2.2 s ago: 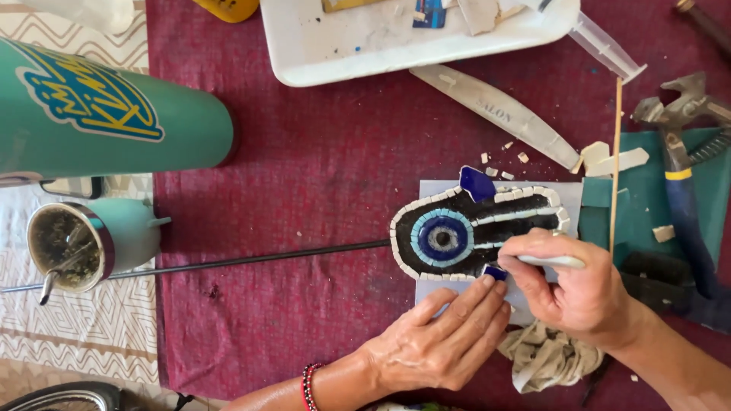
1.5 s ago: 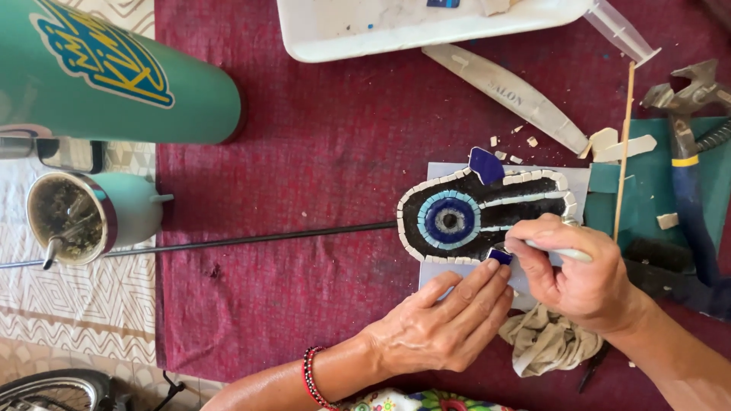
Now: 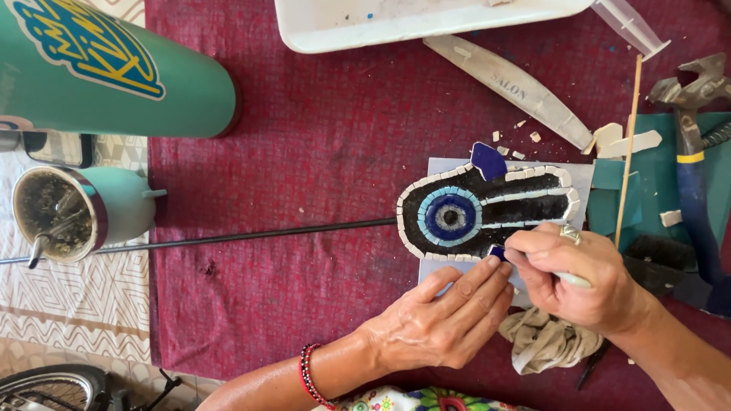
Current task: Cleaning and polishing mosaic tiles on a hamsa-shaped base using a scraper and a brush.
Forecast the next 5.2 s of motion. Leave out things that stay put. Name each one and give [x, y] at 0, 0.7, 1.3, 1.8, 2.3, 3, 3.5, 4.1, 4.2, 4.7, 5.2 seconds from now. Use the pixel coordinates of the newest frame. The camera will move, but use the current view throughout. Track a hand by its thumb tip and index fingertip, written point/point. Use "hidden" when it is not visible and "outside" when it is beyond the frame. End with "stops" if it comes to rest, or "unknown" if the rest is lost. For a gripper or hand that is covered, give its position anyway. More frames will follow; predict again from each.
white-handled scraper knife: [553, 268] [554, 267] [556, 267] [562, 263] [561, 249] [566, 258] [573, 262] [559, 266] [560, 264] [557, 266] [559, 259]
right hand: [516, 255]/[542, 271] [515, 249]/[539, 257] [517, 248]/[550, 258] [524, 246]/[555, 251] [523, 250]/[549, 242] [525, 251]/[568, 252] [538, 257]/[569, 255] [516, 255]/[553, 265] [517, 253]/[553, 261] [518, 253]/[551, 258] [519, 246]/[553, 257]

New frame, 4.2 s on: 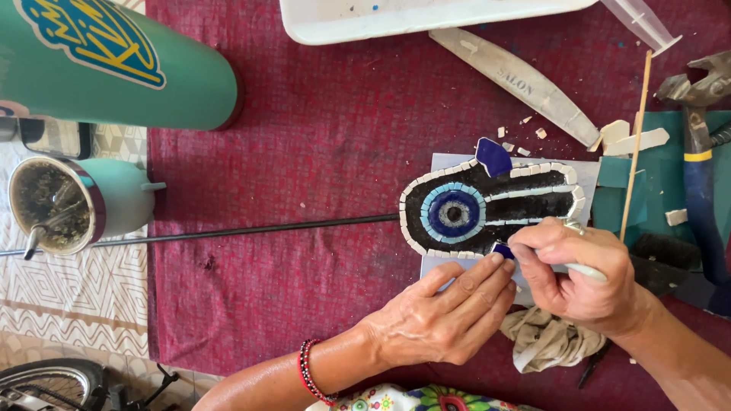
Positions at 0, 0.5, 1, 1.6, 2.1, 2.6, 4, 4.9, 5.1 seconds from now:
white-handled scraper knife: [564, 263] [562, 264] [564, 257] [571, 251] [555, 260] [560, 259] [559, 255] [577, 246] [562, 243]
right hand: [522, 251]/[558, 259] [522, 251]/[556, 257] [524, 244]/[558, 256] [533, 249]/[563, 244] [517, 250]/[539, 254] [524, 247]/[550, 250] [521, 241]/[545, 243] [538, 243]/[563, 240] [525, 241]/[547, 233]

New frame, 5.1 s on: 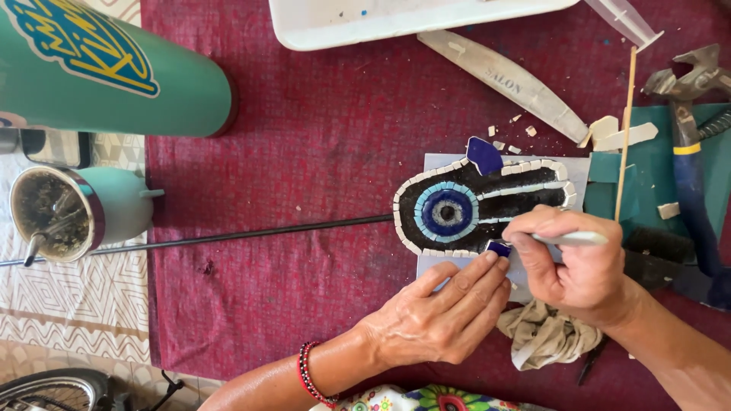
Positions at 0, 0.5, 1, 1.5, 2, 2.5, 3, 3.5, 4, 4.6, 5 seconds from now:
white-handled scraper knife: [555, 239] [555, 244] [553, 245] [545, 266] [555, 247] [550, 258] [548, 259] [567, 253] [556, 245] [545, 263] [547, 256]
right hand: [519, 238]/[540, 229] [514, 245]/[539, 239] [512, 243]/[537, 247] [517, 250]/[533, 251] [516, 246]/[542, 242] [511, 246]/[536, 246] [512, 244]/[539, 248] [526, 240]/[558, 246] [518, 244]/[544, 239] [517, 247]/[534, 250] [517, 243]/[537, 245]

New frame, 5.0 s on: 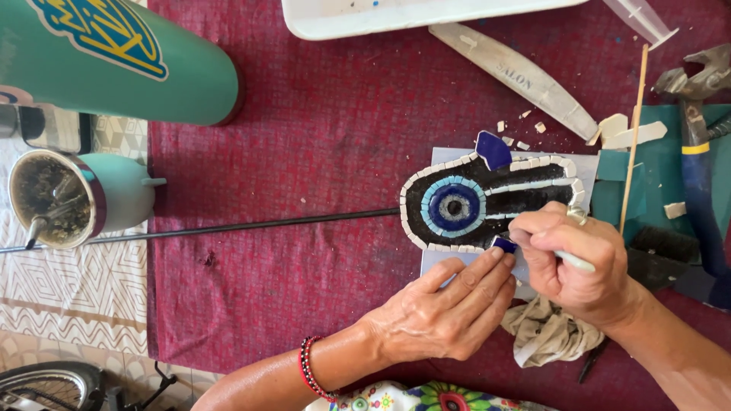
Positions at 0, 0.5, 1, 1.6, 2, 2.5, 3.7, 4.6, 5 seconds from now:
white-handled scraper knife: [555, 252] [561, 248] [600, 225] [568, 313] [556, 334] [585, 255] [546, 254] [539, 257] [539, 255]
left hand: [501, 303]/[508, 279] [501, 304]/[509, 280] [500, 305]/[511, 280] [453, 278]/[476, 262] [467, 292]/[479, 278] [506, 375]/[447, 337] [497, 319]/[499, 284] [488, 308]/[496, 286] [488, 305]/[497, 288]
right hand: [525, 239]/[546, 241] [526, 234]/[548, 237] [565, 217]/[611, 217] [537, 316]/[548, 318] [535, 337]/[556, 332] [555, 249]/[604, 247] [516, 255]/[569, 256] [505, 257]/[554, 259] [509, 250]/[553, 255]

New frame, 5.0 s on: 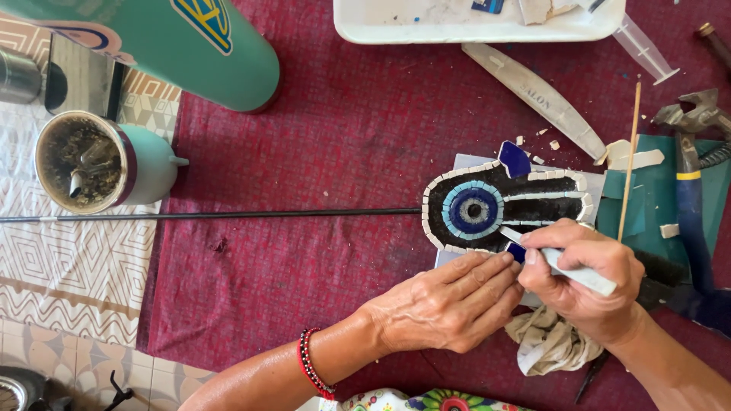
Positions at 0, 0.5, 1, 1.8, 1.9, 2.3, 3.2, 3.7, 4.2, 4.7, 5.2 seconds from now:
white-handled scraper knife: [556, 259] [558, 265] [559, 262] [565, 264] [565, 266] [561, 260] [565, 260] [564, 263] [574, 259] [570, 255] [594, 259]
right hand: [527, 254]/[570, 259] [529, 264]/[571, 273] [528, 256]/[572, 261] [536, 257]/[580, 264] [534, 260]/[577, 271] [531, 256]/[573, 259] [536, 254]/[580, 260] [534, 259]/[581, 263] [543, 248]/[590, 257] [540, 246]/[586, 253] [560, 241]/[590, 278]

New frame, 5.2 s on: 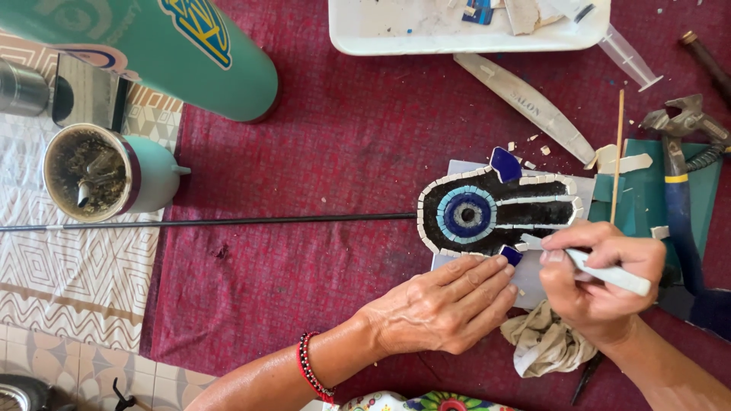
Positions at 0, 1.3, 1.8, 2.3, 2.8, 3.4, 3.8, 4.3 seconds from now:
white-handled scraper knife: [585, 261] [575, 257] [570, 255] [569, 255] [587, 288] [563, 337] [656, 308] [561, 252]
left hand: [498, 305]/[511, 291] [500, 305]/[510, 290] [500, 306]/[510, 291] [499, 305]/[510, 290] [498, 322]/[523, 301] [494, 297]/[492, 290] [502, 304]/[486, 291] [520, 333]/[514, 277]
right hand: [552, 244]/[582, 280] [544, 243]/[591, 256] [538, 243]/[583, 251] [538, 247]/[586, 253] [557, 291]/[610, 288] [529, 333]/[577, 339] [602, 294]/[638, 310] [536, 252]/[572, 253]

